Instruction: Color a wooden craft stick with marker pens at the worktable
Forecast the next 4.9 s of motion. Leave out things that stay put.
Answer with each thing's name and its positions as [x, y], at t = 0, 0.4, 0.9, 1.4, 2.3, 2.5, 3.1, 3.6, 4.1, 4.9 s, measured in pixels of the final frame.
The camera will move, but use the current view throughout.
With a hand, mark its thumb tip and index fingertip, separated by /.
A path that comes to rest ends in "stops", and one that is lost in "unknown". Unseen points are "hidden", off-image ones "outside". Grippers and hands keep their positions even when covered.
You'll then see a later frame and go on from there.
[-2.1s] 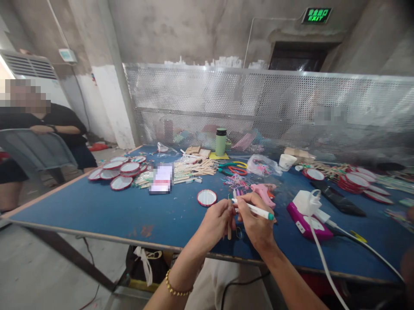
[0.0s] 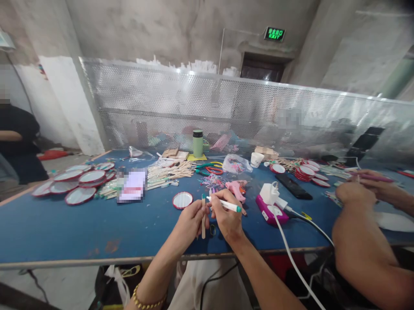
white marker with green end: [224, 203] [225, 203] [241, 198] [236, 207] [228, 216] stops
left hand: [213, 204]/[208, 215] [214, 204]/[210, 214] [209, 206]/[211, 213] [210, 206]/[212, 213] [212, 206]/[212, 219] [213, 206]/[213, 218] [212, 207]/[211, 221] stops
right hand: [212, 194]/[211, 202] [212, 193]/[212, 200] [228, 187]/[227, 188] [221, 198]/[218, 200] [215, 202]/[212, 209] stops

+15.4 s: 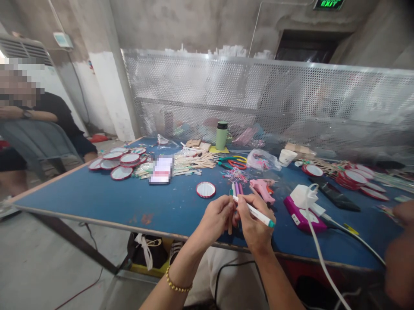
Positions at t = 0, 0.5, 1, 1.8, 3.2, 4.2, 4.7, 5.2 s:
white marker with green end: [253, 211] [252, 211] [253, 211] [250, 211] [254, 212] [253, 211] [261, 214] [260, 216]
right hand: [239, 196]/[236, 203] [239, 196]/[236, 203] [239, 196]/[237, 204] [238, 197]/[234, 202] [242, 197]/[238, 203] [240, 196]/[237, 204] [248, 197]/[242, 202] [247, 199]/[240, 203]

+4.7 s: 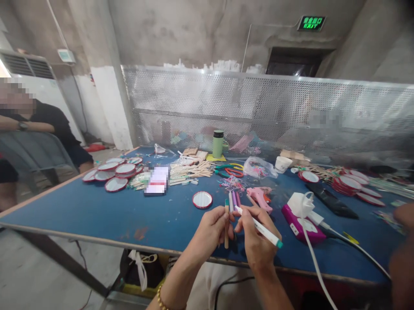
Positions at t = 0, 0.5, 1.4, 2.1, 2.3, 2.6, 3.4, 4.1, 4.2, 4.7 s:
white marker with green end: [258, 226] [257, 228] [253, 222] [254, 223] [253, 223] [259, 226] [265, 217] [244, 208] hidden hidden
left hand: [235, 210]/[234, 222] [238, 211]/[233, 226] [232, 218]/[230, 233] [232, 218]/[230, 232] [233, 218]/[230, 233] [235, 214]/[232, 228] [233, 213]/[234, 217] [232, 216]/[232, 219] [232, 216]/[232, 220] [228, 218]/[232, 221]
right hand: [245, 208]/[239, 213] [244, 210]/[236, 214] [239, 206]/[235, 213] [239, 207]/[234, 215] [238, 208]/[234, 214] [245, 208]/[241, 209] [255, 214]/[251, 199] [247, 201]/[243, 205] [243, 202]/[242, 209] [248, 208]/[238, 208]

